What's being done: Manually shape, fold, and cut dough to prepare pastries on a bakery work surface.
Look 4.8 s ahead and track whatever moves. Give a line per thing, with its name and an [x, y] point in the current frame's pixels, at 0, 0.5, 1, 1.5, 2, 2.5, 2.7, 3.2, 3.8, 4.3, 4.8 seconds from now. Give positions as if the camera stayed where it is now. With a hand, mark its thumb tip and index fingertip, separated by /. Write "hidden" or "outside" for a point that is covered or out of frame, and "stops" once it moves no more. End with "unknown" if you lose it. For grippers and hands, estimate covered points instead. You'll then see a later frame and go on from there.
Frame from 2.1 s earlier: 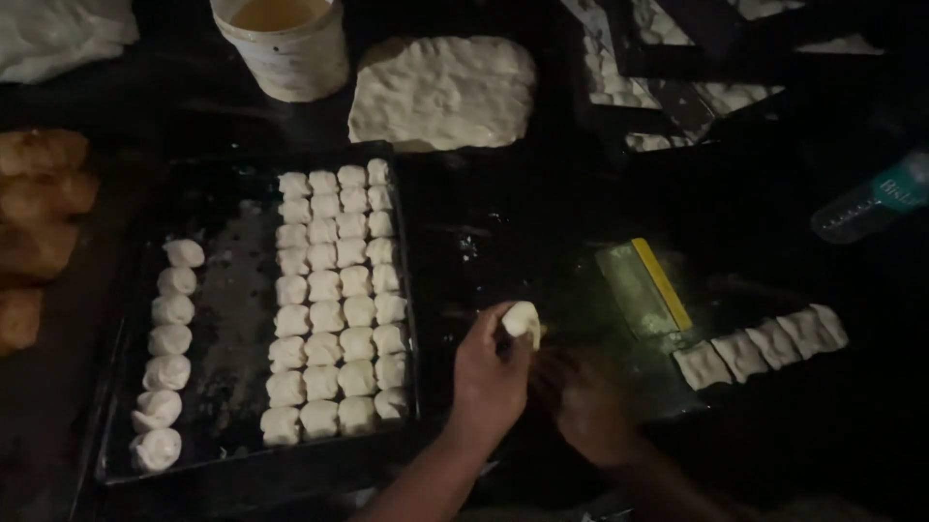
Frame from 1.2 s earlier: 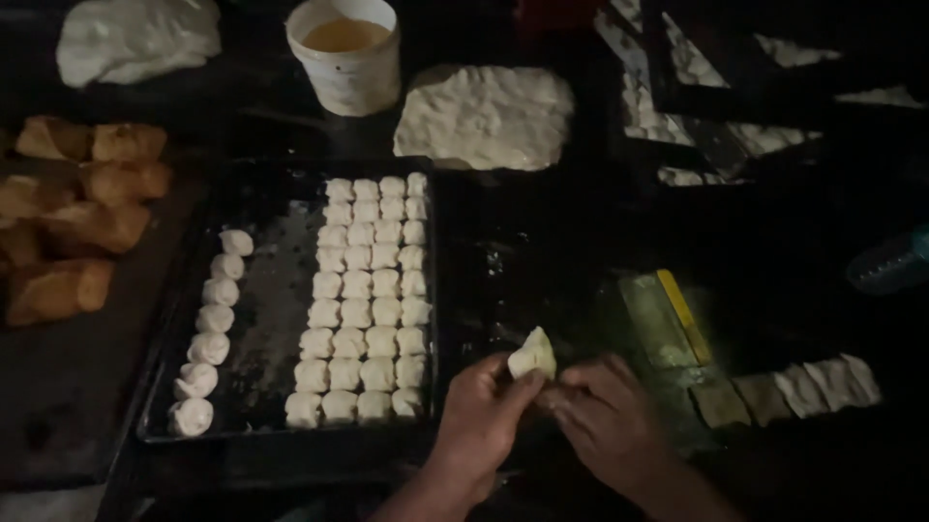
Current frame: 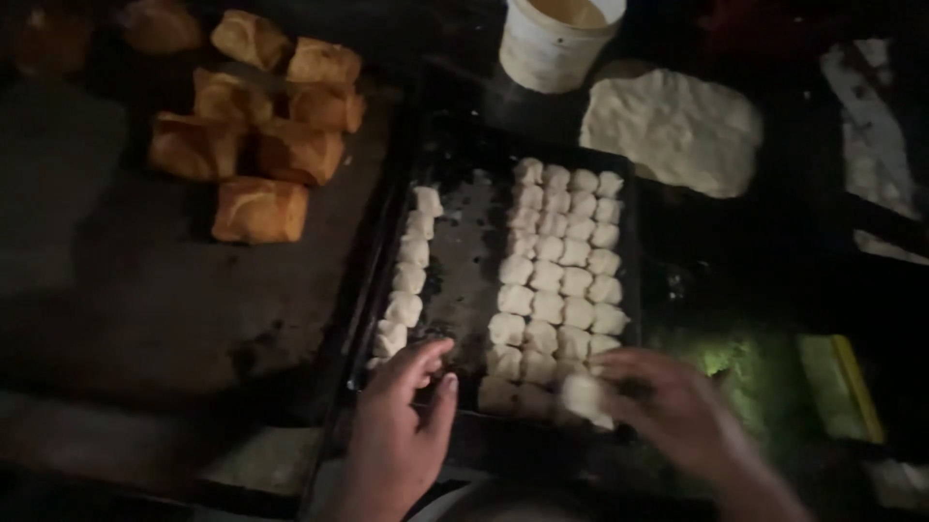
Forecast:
pale dough piece: [585, 397] [528, 393] [479, 389] [492, 389] [507, 390] stops
pale dough piece: [897, 486] [897, 486] [897, 508] outside [759, 498] [766, 511] [769, 518] [742, 391] [760, 410] [760, 436] [764, 473]
flat yellowish dough scrap: [761, 418] [761, 418] [761, 418] [761, 418] [761, 418] [733, 377] [726, 388] [686, 383] stops
left hand: [454, 375]/[446, 336] [464, 391]/[471, 388] [455, 389]/[462, 377] [470, 386]/[477, 334] [739, 495]/[724, 488] [724, 374]/[720, 361] [726, 370]/[722, 363] [741, 398]/[746, 404] [754, 434]/[737, 431] [753, 431]/[772, 431] [751, 478]/[729, 436]
right hand: [599, 397]/[595, 368] [617, 375]/[605, 345] [834, 465]/[828, 442] outside/[915, 506] [771, 507]/[752, 481] [727, 460]/[714, 436] outside [729, 388]/[725, 371] [750, 414]/[737, 375] [755, 487]/[776, 450] [777, 486]/[766, 439]

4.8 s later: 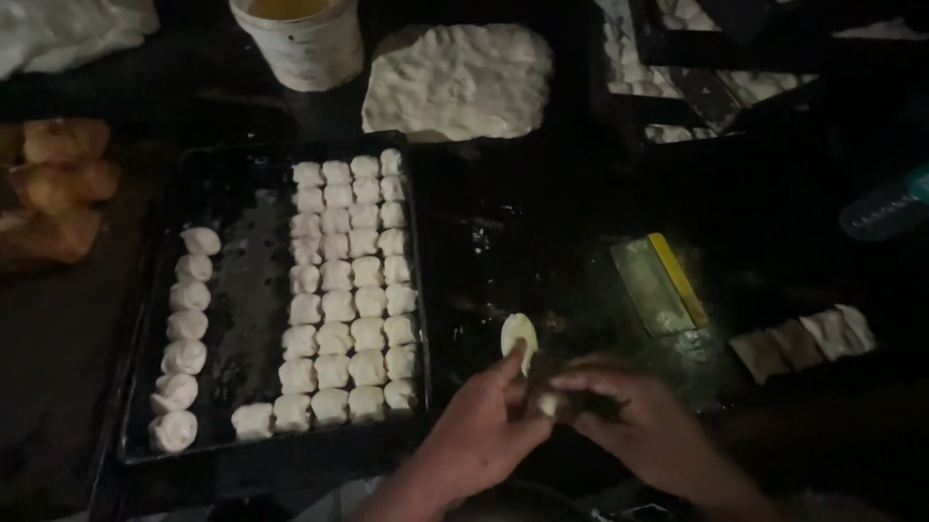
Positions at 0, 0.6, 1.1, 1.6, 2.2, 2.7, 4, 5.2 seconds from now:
pale dough piece: [549, 403] [534, 410] [261, 396] [137, 484] [177, 459] [205, 443] stops
pale dough piece: [759, 355] [759, 355] hidden hidden [767, 378] [601, 436] [434, 350] [481, 372]
left hand: [547, 410]/[536, 374] [178, 464]/[188, 421] [53, 520]/[39, 490] [169, 514]/outside [319, 424]/[310, 398] [568, 453]/[565, 436] [458, 362]/[474, 347] [470, 384]/[448, 391]
right hand: [566, 410]/[548, 369] [534, 407]/[539, 397] [260, 422]/[256, 387] [352, 390]/[349, 372] [763, 379]/[756, 346] [617, 440]/[607, 429] [467, 386]/[464, 345] [524, 366]/[531, 327]

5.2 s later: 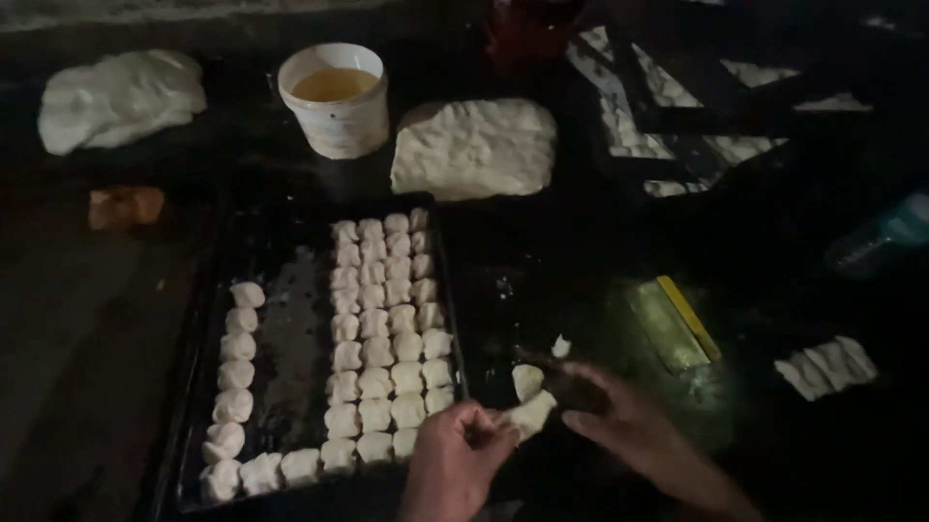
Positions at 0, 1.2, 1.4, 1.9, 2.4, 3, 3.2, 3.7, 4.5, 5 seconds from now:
pale dough piece: [528, 416] [562, 453] [566, 442] [486, 453] [222, 437] [285, 426] [270, 441] stops
pale dough piece: [803, 374] [803, 374] [803, 374] [803, 374] [803, 374] [803, 374] [803, 374] [808, 425] [475, 416] [423, 432]
left hand: [514, 429]/[491, 436] [534, 418]/[518, 384] [448, 417]/[451, 395] [193, 479]/[206, 449] [250, 454]/[244, 424] [296, 432]/[310, 412] [274, 445]/[287, 417] [464, 449]/[465, 408] [449, 439]/[449, 430] unknown
right hand: [566, 413]/[569, 373] [581, 443]/[573, 424] [595, 437]/[587, 411] [490, 451]/[495, 427] [337, 433]/[328, 404] [585, 419]/[584, 404] [648, 430]/[642, 406] [827, 446]/[823, 424] [525, 401]/[521, 392] [353, 356]/[351, 348]

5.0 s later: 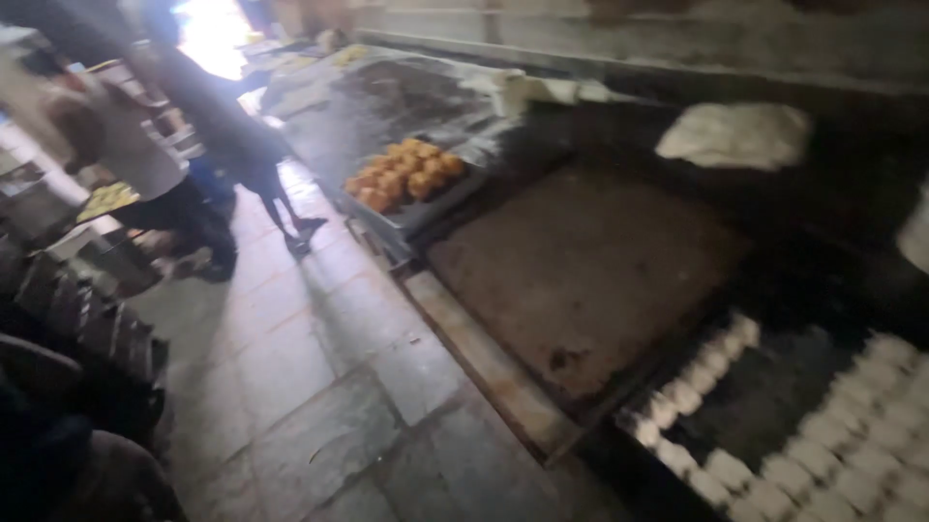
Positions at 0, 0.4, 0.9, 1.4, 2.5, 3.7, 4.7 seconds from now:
pale dough piece: outside outside outside outside [754, 514] outside outside
right hand: [784, 480]/[785, 470] outside/[821, 510] outside outside outside outside outside

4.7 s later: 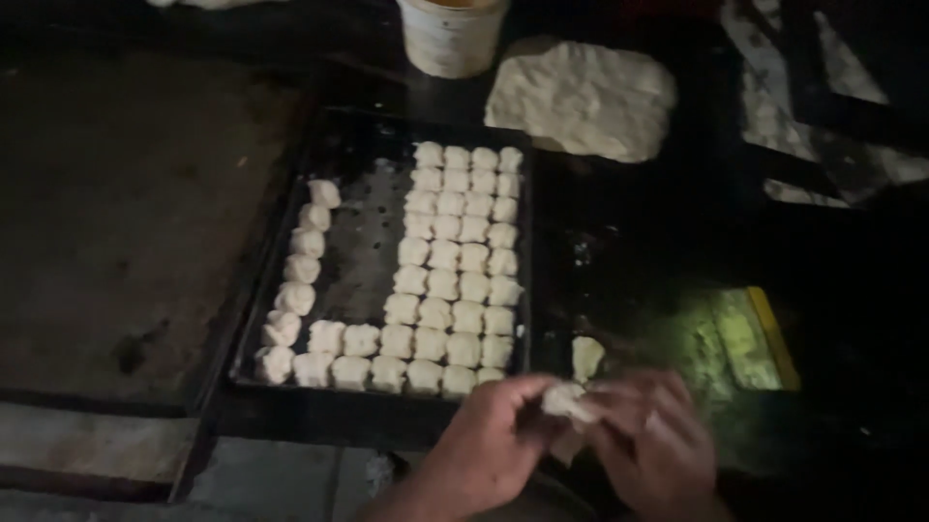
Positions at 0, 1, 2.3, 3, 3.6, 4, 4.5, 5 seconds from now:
pale dough piece: [568, 403] [320, 314] [382, 313] [384, 299] stops
narrow dough end piece: outside outside outside outside outside [705, 383] [599, 373] [573, 349]
flat yellowish dough scrap: [586, 357] hidden [587, 365] [754, 430] [665, 405] [600, 386] [562, 375] [539, 359]
left hand: [560, 419]/[571, 402] [241, 397]/[248, 342] [365, 317]/[380, 300] [407, 364]/[425, 317] [529, 418]/[548, 387] [641, 425]/[634, 407] [575, 396]/[581, 395] [545, 351]/[560, 369]
right hand: [567, 417]/[580, 383] [345, 306]/[345, 283] [587, 371]/[577, 342] [793, 455]/[777, 436] outside [641, 399]/[647, 390] [580, 374]/[567, 357] [565, 399]/[568, 361]

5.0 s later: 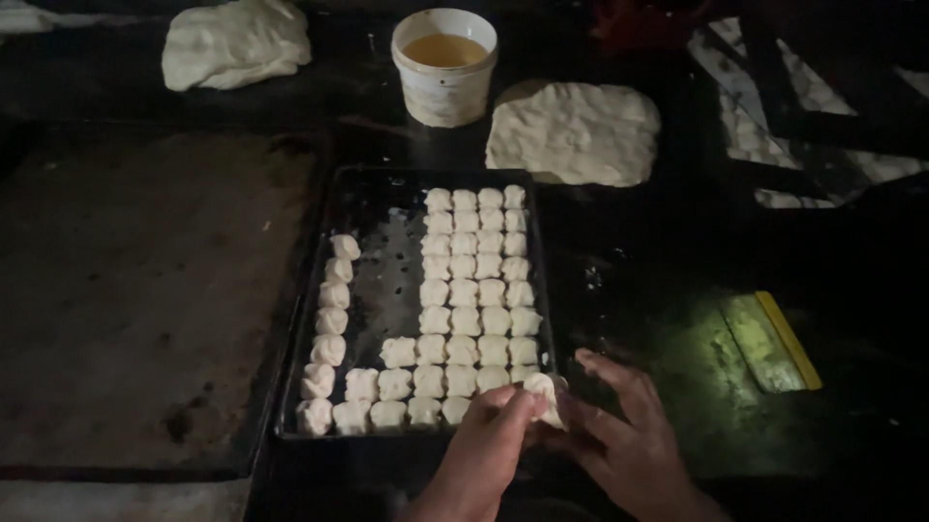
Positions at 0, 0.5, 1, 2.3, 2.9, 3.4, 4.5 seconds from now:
narrow dough end piece: [543, 397] [597, 420] [618, 408] [581, 395] [561, 383] [568, 387] [513, 405]
flat yellowish dough scrap: [543, 397] [591, 419] [610, 407] [579, 394] [562, 382] [567, 385] [529, 400]
left hand: [541, 391]/[558, 408] [604, 440]/[587, 438] [610, 437]/[618, 422] [565, 373]/[577, 377] [555, 370]/[568, 386] [574, 393]/[572, 390] [196, 457]/[209, 417]
right hand: [568, 437]/[565, 398] [598, 416]/[584, 383] [618, 434]/[629, 422] [615, 434]/[604, 401] [581, 415]/[591, 393] [591, 392]/[594, 370] [530, 388]/[530, 372]

